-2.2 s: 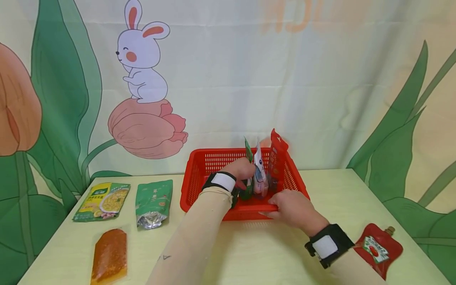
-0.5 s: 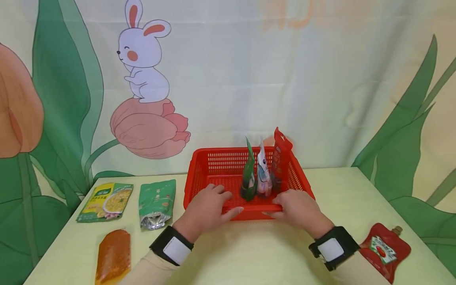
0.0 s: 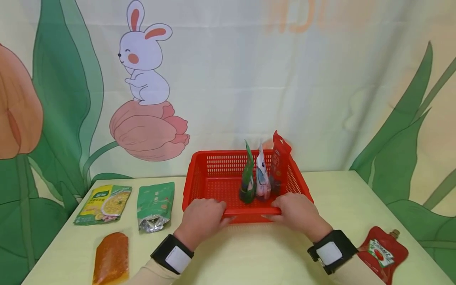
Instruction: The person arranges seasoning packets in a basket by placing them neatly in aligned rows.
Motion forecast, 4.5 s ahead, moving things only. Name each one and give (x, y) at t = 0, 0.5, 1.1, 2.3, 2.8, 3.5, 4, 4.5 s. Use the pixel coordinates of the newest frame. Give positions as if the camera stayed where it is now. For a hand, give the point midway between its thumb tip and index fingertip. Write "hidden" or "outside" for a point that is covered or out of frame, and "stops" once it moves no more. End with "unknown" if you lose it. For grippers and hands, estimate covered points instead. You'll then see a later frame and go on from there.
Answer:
left hand: (222, 210) (221, 209) (220, 209) (156, 193) (154, 195) (154, 194) (156, 200) (160, 202)

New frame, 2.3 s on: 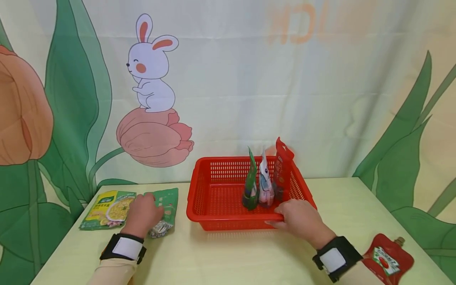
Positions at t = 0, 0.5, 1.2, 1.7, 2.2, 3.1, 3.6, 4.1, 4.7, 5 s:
green salt pouch with silver base: (164, 209) (161, 210) (161, 209) (162, 208) (163, 207) (167, 202) (170, 189) (170, 179) (173, 177) (177, 178)
left hand: (160, 198) (158, 200) (158, 199) (160, 205) (164, 207) (164, 202) (171, 191) (169, 185) (173, 184) (177, 187)

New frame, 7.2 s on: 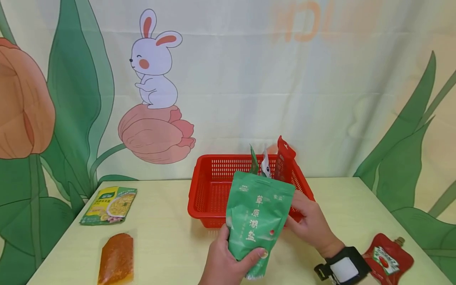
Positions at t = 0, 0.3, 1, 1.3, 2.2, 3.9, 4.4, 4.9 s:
green salt pouch with silver base: (256, 222) (256, 222) (258, 223) (260, 223) (263, 216) (262, 199) (255, 198) (252, 200)
left hand: (246, 220) (245, 221) (247, 225) (248, 227) (246, 221) (260, 198) (253, 194) (245, 197)
right hand: (265, 198) (264, 202) (242, 213) (242, 213) (245, 205) unknown

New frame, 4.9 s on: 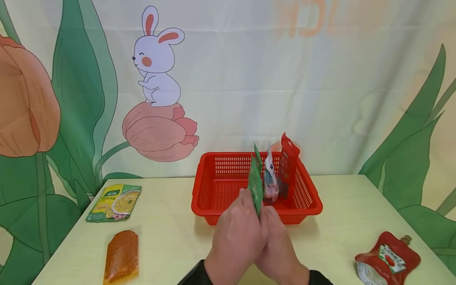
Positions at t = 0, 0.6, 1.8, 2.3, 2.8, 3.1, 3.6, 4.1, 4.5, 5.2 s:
green salt pouch with silver base: (256, 198) (253, 200) (243, 198) (240, 194) (238, 186) (238, 177) (237, 172) (240, 173) stops
left hand: (249, 195) (248, 201) (237, 194) (235, 189) (234, 177) (233, 169) (231, 166) (233, 169) (234, 172) (236, 172)
right hand: (238, 210) (235, 216) (264, 210) (269, 211) stops

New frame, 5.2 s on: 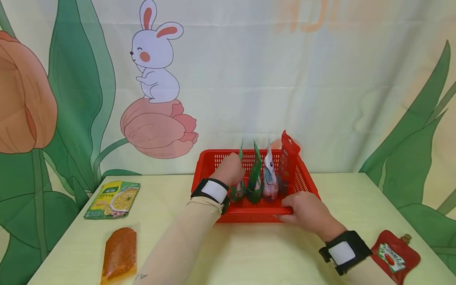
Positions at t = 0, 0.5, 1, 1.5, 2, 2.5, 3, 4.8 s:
left hand: (235, 170) (238, 171) (242, 175) (235, 171) (234, 201) (222, 208) stops
right hand: (269, 208) (269, 209) (269, 209) (269, 209) (269, 209) (270, 209) (269, 207) (364, 239)

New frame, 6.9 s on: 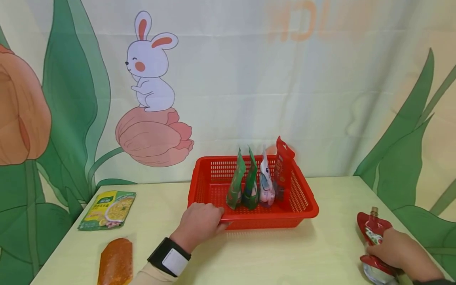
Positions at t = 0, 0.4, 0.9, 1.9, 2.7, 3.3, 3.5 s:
red Heinz ketchup pouch: (377, 244) (366, 231) (341, 219) (297, 225) (274, 234) stops
left hand: (219, 215) (220, 214) (223, 214) (252, 205) (259, 199) stops

